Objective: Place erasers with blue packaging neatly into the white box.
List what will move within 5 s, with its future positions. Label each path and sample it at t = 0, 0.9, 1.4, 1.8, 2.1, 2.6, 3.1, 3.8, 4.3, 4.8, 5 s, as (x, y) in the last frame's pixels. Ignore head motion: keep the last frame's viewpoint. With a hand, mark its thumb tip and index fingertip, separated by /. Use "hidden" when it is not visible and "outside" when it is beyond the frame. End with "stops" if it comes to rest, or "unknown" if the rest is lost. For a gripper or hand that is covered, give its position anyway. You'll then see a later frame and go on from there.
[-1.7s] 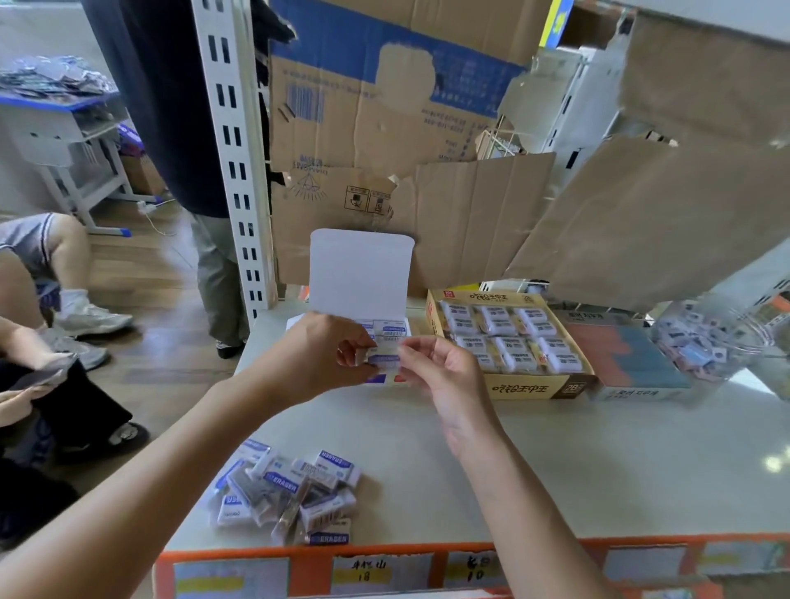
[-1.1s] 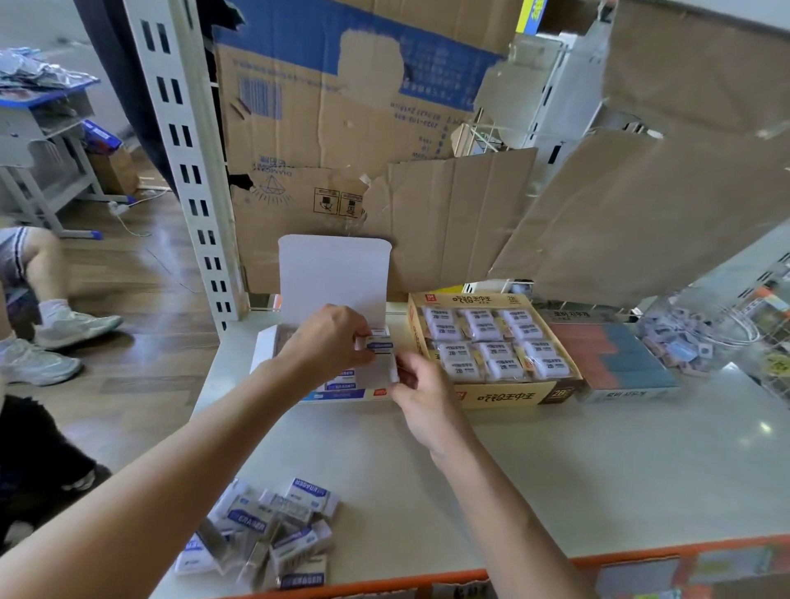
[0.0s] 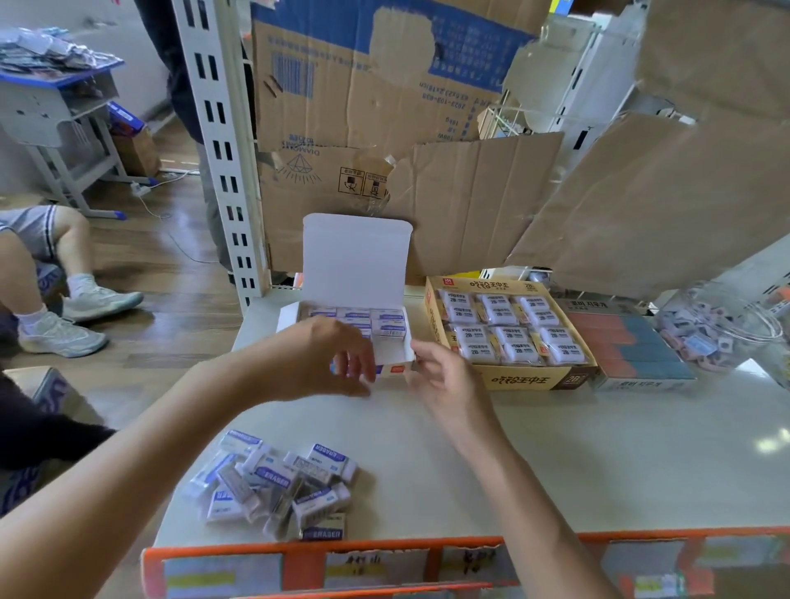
white eraser with blue sleeve: (332, 462) (335, 447) (376, 363) (382, 363) (388, 343) (388, 325) (394, 342) (388, 334) hidden hidden hidden
white eraser with blue sleeve: hidden (312, 417) (360, 364) (375, 350) (375, 344) (386, 329) hidden hidden hidden hidden hidden
white eraser with blue sleeve: hidden hidden hidden hidden hidden hidden hidden hidden (304, 447) (322, 430) (333, 430)
left hand: (373, 392)/(376, 380) (327, 402)/(332, 396) (361, 345)/(371, 343) (380, 353)/(371, 343) (405, 369)/(394, 337) (384, 333)/(387, 316) (393, 342)/(391, 317) (393, 340)/(387, 324) (316, 457)/(318, 434) (321, 443)/(322, 419) (273, 482)/(272, 464)
right hand: (403, 368)/(400, 341) (347, 441)/(333, 414) (348, 379)/(363, 348) (383, 347)/(381, 338) (394, 337)/(392, 333) (405, 355)/(406, 332) (405, 365)/(389, 334) (402, 372)/(391, 345) (380, 402)/(372, 393) (333, 431)/(327, 422) (350, 428)/(340, 422)

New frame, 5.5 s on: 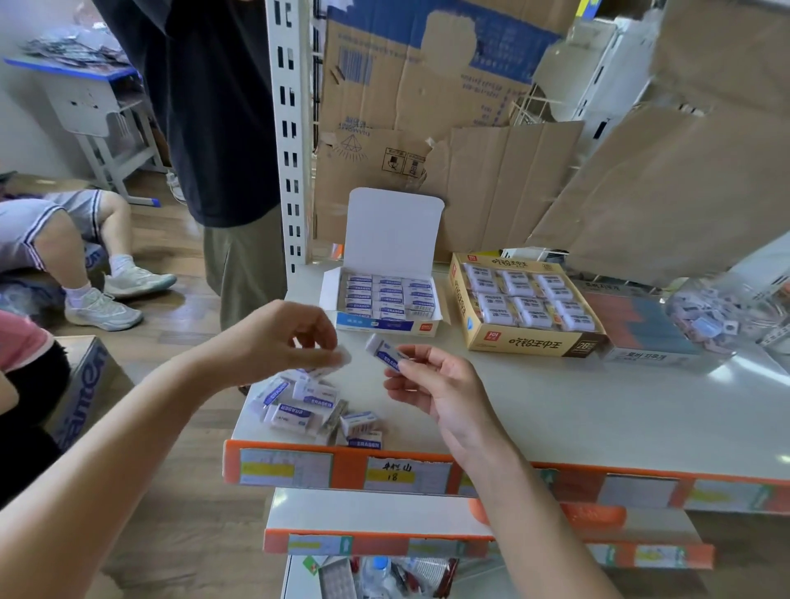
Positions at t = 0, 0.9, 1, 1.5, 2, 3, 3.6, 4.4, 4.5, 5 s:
white eraser with blue sleeve: (386, 353) (419, 308) (424, 303) (423, 307) (425, 304) (420, 311) hidden hidden hidden hidden
white eraser with blue sleeve: (328, 362) (402, 297) (408, 292) (392, 313) (390, 313) (391, 314) hidden hidden hidden hidden
white eraser with blue sleeve: (360, 424) (360, 424) (360, 424) (360, 424) (360, 424) (360, 424) (360, 424) (402, 397) (406, 395) (432, 360)
white eraser with blue sleeve: (364, 440) (364, 440) (364, 440) (364, 440) (364, 440) (364, 440) (364, 440) (364, 440) (368, 438) (387, 381)
left hand: (350, 360)/(338, 354) (407, 313)/(407, 300) (416, 308)/(413, 296) (392, 301)/(390, 297) (385, 301)/(382, 298) (387, 300)/(381, 297) (379, 320)/(378, 319) (369, 434)/(377, 414) (369, 435)/(376, 417) (391, 386)/(398, 368)
right hand: (396, 364)/(392, 351) (406, 323)/(410, 307) (410, 311)/(417, 303) (427, 307)/(422, 298) (418, 306)/(416, 294) (419, 310)/(413, 304) (400, 323)/(400, 315) (398, 407)/(395, 392) (399, 407)/(399, 391) (424, 372)/(420, 343)

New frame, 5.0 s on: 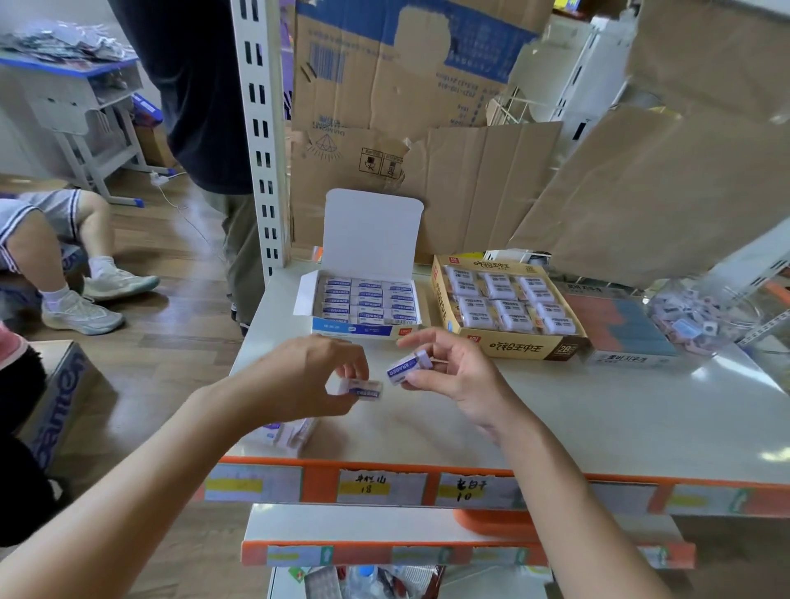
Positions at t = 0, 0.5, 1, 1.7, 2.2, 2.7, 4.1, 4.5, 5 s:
white eraser with blue sleeve: (409, 367) (396, 358) (400, 340) (404, 310) (401, 316) stops
white eraser with blue sleeve: (362, 389) (382, 331) (382, 327) (371, 317) (372, 315) (372, 317) (372, 318) hidden hidden
left hand: (367, 394)/(375, 375) (387, 372)/(393, 322) (387, 345)/(381, 327) (369, 324)/(384, 308) (367, 324)/(385, 305) (369, 327)/(385, 304) (374, 323)/(389, 302) (373, 297)/(395, 294) (377, 300)/(403, 291)
right hand: (401, 380)/(396, 350) (398, 351)/(394, 326) (392, 335)/(389, 321) (403, 318)/(395, 296) (407, 326)/(396, 309) (393, 315)/(401, 315) (387, 313)/(405, 322) (395, 329)/(396, 315) (394, 314)/(398, 320)

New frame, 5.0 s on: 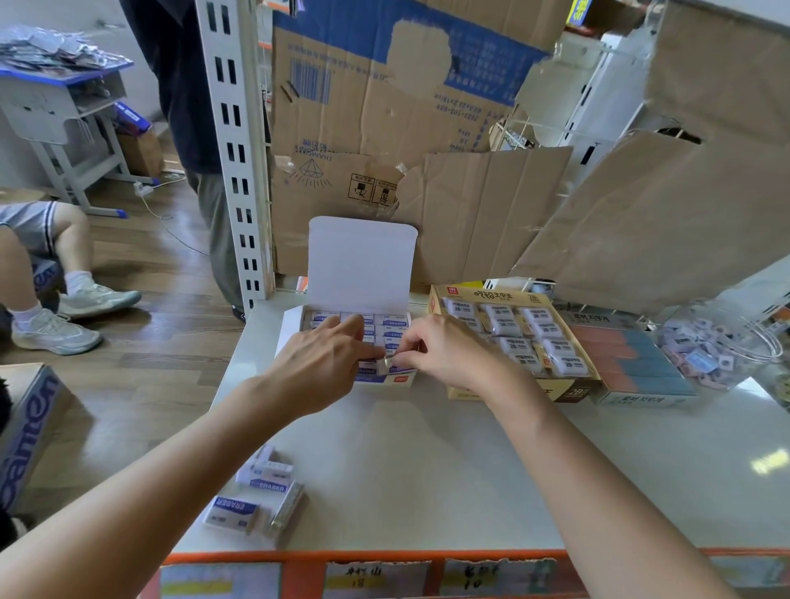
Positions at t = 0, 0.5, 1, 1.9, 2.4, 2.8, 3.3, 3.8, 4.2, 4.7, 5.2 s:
white eraser with blue sleeve: (270, 477) (270, 477) (270, 477) (271, 472) (323, 422) (341, 383) (350, 344) (340, 313) (332, 318) (330, 320) (323, 318)
white eraser with blue sleeve: (254, 462) (254, 462) (254, 462) (254, 462) (250, 432) (312, 385) (329, 334) (328, 310) (329, 323) (327, 325) (320, 322)
left hand: (369, 342)/(398, 330) (363, 339)/(393, 331) (359, 351)/(375, 342) (260, 427)/(276, 415) (281, 437)/(275, 422) (332, 392)/(330, 364) (336, 329)/(333, 337) (326, 303)/(318, 309) (308, 317)/(303, 300) (304, 322)/(304, 304) (299, 324)/(305, 305)
right hand: (387, 357)/(393, 363) (390, 363)/(397, 358) (399, 360)/(395, 353) (264, 470)/(281, 459) (332, 420)/(326, 405) (348, 386)/(335, 380) (351, 349)/(358, 329) (344, 309)/(348, 304) (336, 311)/(348, 307) (334, 325)/(350, 308) (322, 318)/(341, 318)

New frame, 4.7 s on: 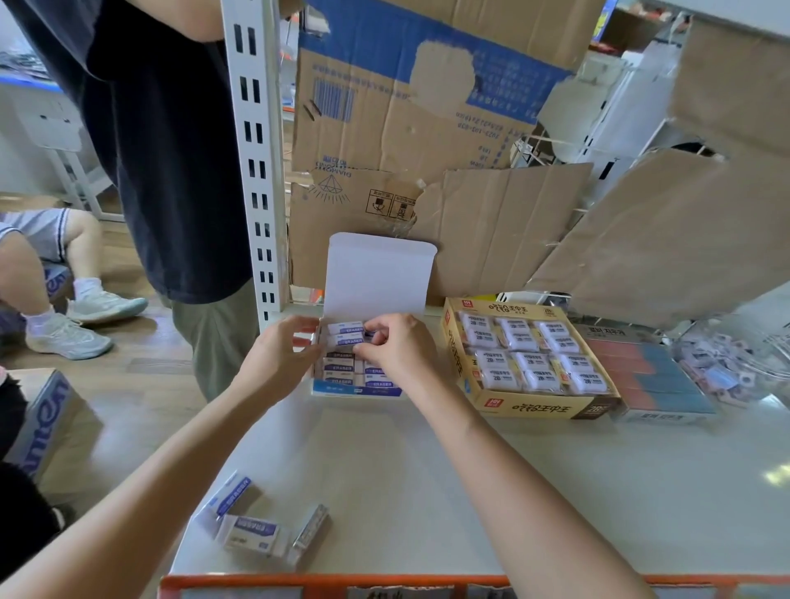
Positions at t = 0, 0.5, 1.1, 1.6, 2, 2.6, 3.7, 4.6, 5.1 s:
white eraser with blue sleeve: (309, 534) (309, 534) (309, 534) (330, 511) (351, 461) (363, 414) (348, 349) (337, 354) (337, 354)
white eraser with blue sleeve: (251, 535) (251, 535) (251, 535) (251, 530) (303, 474) (351, 385) (346, 355) hidden hidden
left hand: (321, 336)/(320, 317) (315, 338)/(321, 318) (294, 369)/(301, 342) (280, 540)/(288, 499) (315, 478)/(312, 469) (359, 389)/(360, 395) (315, 339)/(310, 326) (298, 401)/(295, 397) (259, 495)/(238, 460)
right hand: (350, 339)/(365, 321) (339, 333)/(357, 331) (328, 495)/(314, 469) (337, 508)/(331, 497) (358, 464)/(359, 461) (373, 397)/(374, 397) (344, 364)/(366, 340) (351, 380)/(353, 367) (271, 520)/(273, 476)

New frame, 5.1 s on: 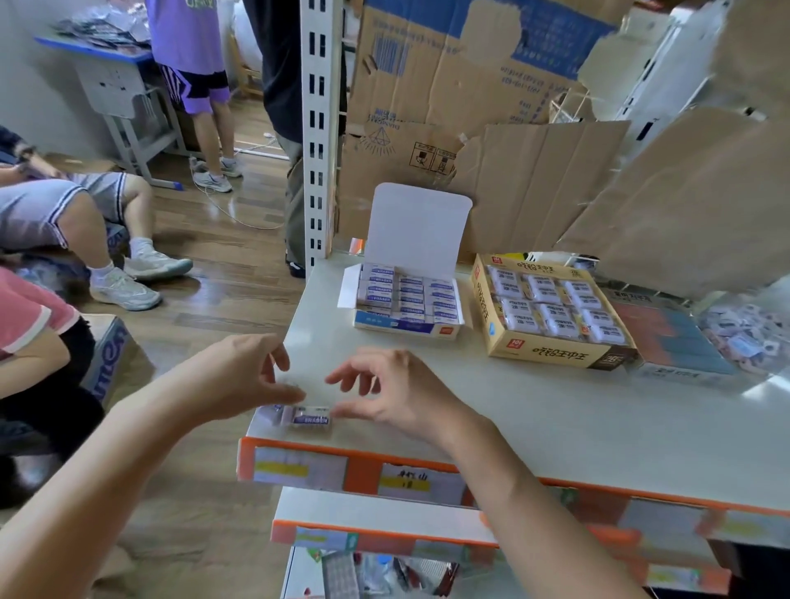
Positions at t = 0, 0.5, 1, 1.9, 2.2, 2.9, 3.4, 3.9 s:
white eraser with blue sleeve: (310, 416) (352, 399) (419, 311) (419, 287) (420, 285) (413, 275) stops
white eraser with blue sleeve: (274, 414) (295, 390) (365, 313) (356, 303) (379, 298) stops
left hand: (311, 393)/(294, 365) (307, 408)/(305, 376) (368, 314)/(372, 302) (371, 302)/(374, 303) (397, 300)/(379, 282) (379, 277)/(368, 253) (388, 280)/(374, 252) (394, 306)/(372, 266)
right hand: (322, 408)/(323, 379) (356, 401)/(351, 388) (427, 316)/(426, 304) (426, 287)/(426, 278) (427, 286)/(426, 277) (419, 275)/(423, 266) (416, 275)/(416, 271) (417, 281)/(417, 273)

